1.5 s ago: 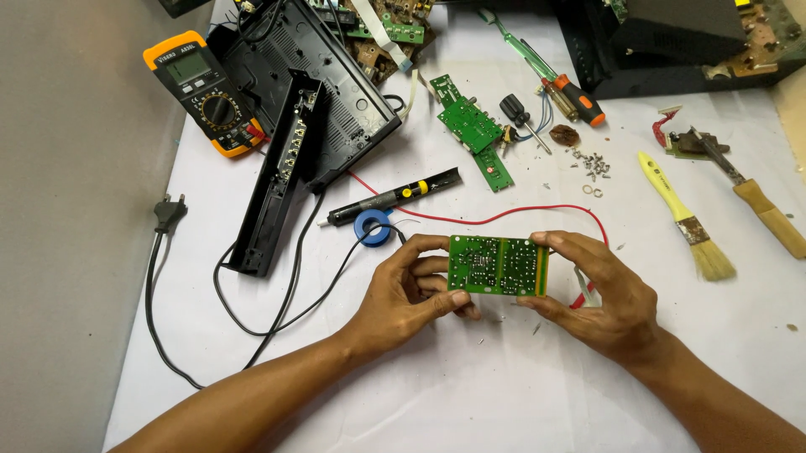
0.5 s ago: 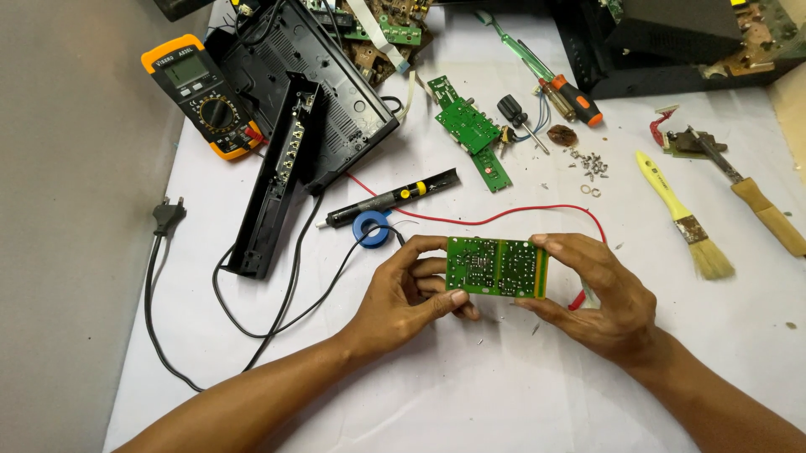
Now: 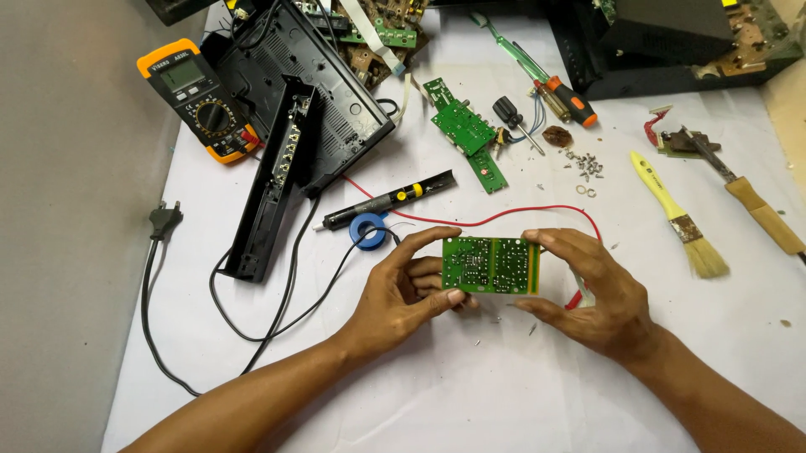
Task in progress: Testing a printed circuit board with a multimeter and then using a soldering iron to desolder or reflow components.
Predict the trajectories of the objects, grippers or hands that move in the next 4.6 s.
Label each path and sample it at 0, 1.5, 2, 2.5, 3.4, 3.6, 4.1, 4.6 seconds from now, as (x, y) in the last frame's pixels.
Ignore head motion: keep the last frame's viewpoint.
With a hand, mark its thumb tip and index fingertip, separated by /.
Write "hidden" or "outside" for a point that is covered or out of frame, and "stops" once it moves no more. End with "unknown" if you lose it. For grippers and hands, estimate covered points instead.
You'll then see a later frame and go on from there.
green circuit board with yellow edge stripe: (491, 266) (493, 270) (491, 270) (499, 263) (500, 293) (500, 293) (500, 293) (496, 270)
soldering iron with wooden handle: (742, 191) (739, 194) (769, 144) (636, 162) (647, 180) (646, 165) (673, 163) (641, 220)
left hand: (462, 297)/(459, 234) (467, 298)/(456, 238) (468, 298)/(455, 234) (494, 312)/(502, 275) (609, 202)/(659, 178) (621, 186)/(658, 162) (604, 247)/(697, 206) (479, 297)/(459, 227)
right hand: (517, 301)/(547, 241) (737, 214)/(760, 208) (774, 164)/(766, 164) (641, 206)/(637, 190) (642, 251)/(680, 258) (576, 277)/(609, 297) (748, 195)/(711, 175) (681, 208)/(651, 216)

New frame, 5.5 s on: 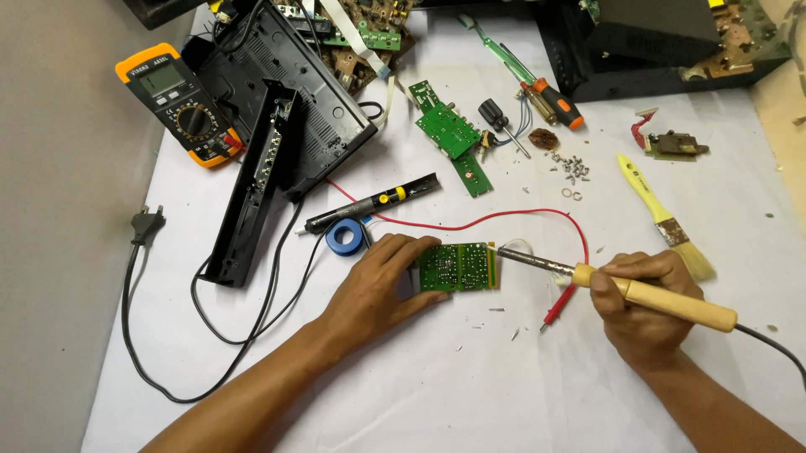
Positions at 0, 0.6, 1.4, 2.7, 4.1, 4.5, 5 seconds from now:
soldering iron with wooden handle: (597, 279) (586, 274) (585, 272) (634, 181) (620, 178) (621, 177) (640, 219)
right hand: (597, 270)/(621, 273) (586, 267)/(606, 269) (588, 264)/(603, 265) (635, 179)/(656, 182) (615, 180)/(634, 173) (617, 180)/(637, 171) (655, 207)/(656, 219)

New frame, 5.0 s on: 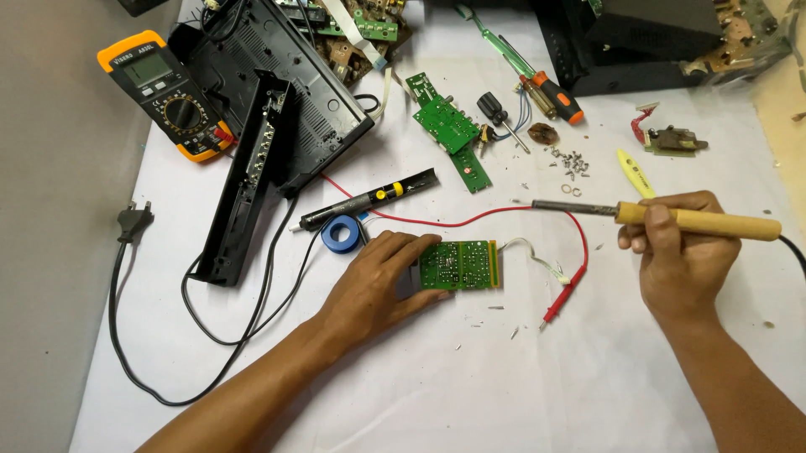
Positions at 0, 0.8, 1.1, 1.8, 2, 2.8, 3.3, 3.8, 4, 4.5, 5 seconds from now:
soldering iron with wooden handle: (640, 215) (594, 242) (591, 242) (591, 243) (591, 243) (590, 244) (589, 246) stops
right hand: (655, 203)/(655, 215) (597, 232)/(598, 234) (596, 233)/(597, 234) (595, 233)/(598, 235) (594, 234)/(597, 234) (594, 241)/(595, 237) (593, 246)/(593, 238) (593, 248)/(593, 240) stops

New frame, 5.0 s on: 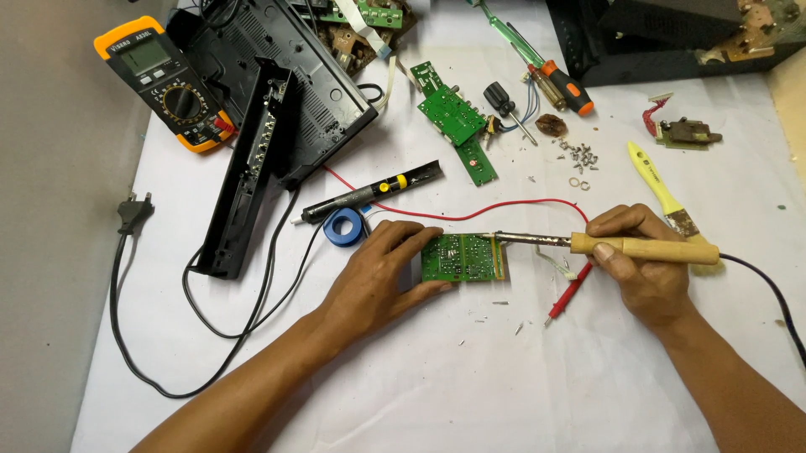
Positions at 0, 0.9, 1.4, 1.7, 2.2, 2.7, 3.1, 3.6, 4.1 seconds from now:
right hand: (598, 247)/(600, 238) (600, 247)/(599, 239) (613, 232)/(607, 232) (605, 233)/(603, 232) (603, 234)/(600, 234) (601, 234)/(599, 234) (603, 234)/(601, 234) (604, 233)/(600, 231) (609, 232)/(604, 230)

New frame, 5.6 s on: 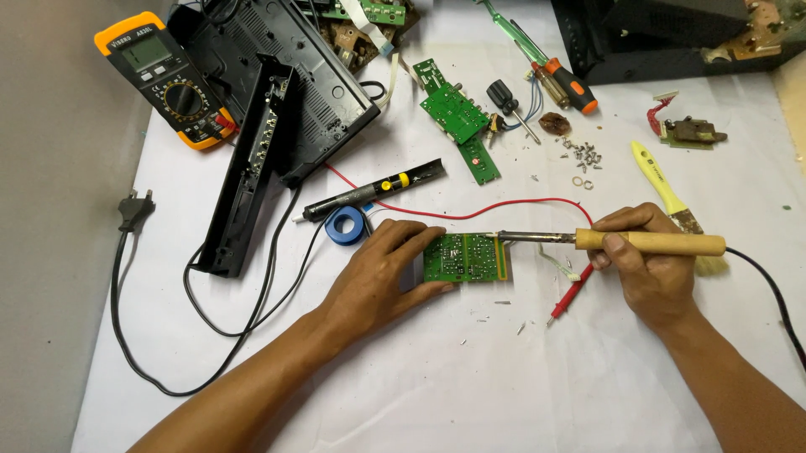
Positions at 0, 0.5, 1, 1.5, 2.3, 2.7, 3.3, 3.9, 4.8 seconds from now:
soldering iron with wooden handle: (600, 240) (612, 234) (616, 228) (608, 237) (603, 244) (602, 244) (591, 249) stops
right hand: (609, 234)/(605, 232) (627, 226)/(618, 223) (636, 216)/(623, 224) (620, 226)/(616, 230) (613, 236)/(612, 237) (612, 238)/(611, 237) (600, 246)/(602, 241) stops

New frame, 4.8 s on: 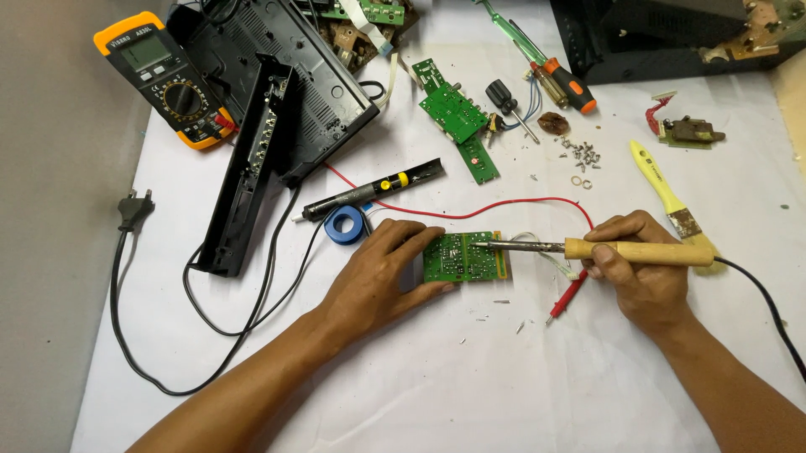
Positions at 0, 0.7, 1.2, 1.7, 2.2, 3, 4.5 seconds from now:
green circuit board with yellow edge stripe: (463, 255) (464, 256) (464, 257) (465, 257) (466, 257) (465, 257) (460, 272)
soldering iron with wooden handle: (588, 249) (617, 222) (663, 163) (637, 162) (637, 162) (692, 149) (743, 180)
right hand: (597, 246)/(598, 242) (640, 217)/(632, 217) (677, 166)/(685, 161) (639, 168)/(650, 156) (639, 168)/(649, 158) (706, 153)/(715, 147) (787, 212)/(732, 216)

